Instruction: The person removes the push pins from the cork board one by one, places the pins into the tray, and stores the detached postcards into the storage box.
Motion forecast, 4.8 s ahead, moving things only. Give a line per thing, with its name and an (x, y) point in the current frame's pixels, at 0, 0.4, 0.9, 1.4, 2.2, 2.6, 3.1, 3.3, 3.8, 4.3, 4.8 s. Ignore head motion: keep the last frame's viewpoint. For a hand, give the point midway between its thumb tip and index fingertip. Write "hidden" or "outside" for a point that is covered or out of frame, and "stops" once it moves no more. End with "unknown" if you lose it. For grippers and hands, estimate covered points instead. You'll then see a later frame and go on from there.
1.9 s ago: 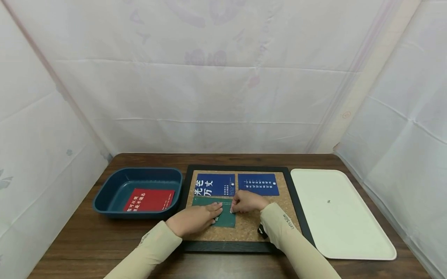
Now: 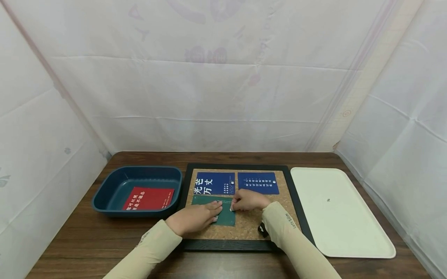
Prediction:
small metal push pin: (231, 209) (231, 209) (231, 209) (232, 209) (242, 202) (257, 198) (273, 195) (281, 194) (295, 195) (306, 195) (315, 198)
right hand: (227, 211) (226, 211) (227, 210) (227, 210) (239, 203) (255, 200) (272, 197) (278, 196) (293, 197) (303, 197) (313, 200)

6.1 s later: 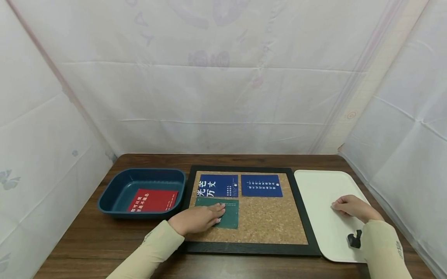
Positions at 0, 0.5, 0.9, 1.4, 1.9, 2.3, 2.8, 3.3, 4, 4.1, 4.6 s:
right hand: (333, 210) (333, 210) (333, 209) (326, 201) (310, 190) (292, 185) (275, 188) (254, 190) (237, 199) (236, 199) (234, 202)

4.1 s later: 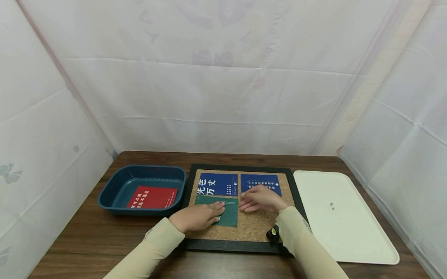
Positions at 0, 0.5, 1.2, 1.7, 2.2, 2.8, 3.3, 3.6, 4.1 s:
right hand: (235, 198) (234, 201) (232, 200) (230, 202) (229, 203) (230, 206) stops

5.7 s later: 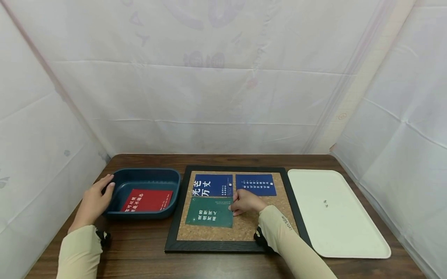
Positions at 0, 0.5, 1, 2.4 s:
left hand: (106, 178) (96, 182) (93, 186) unknown

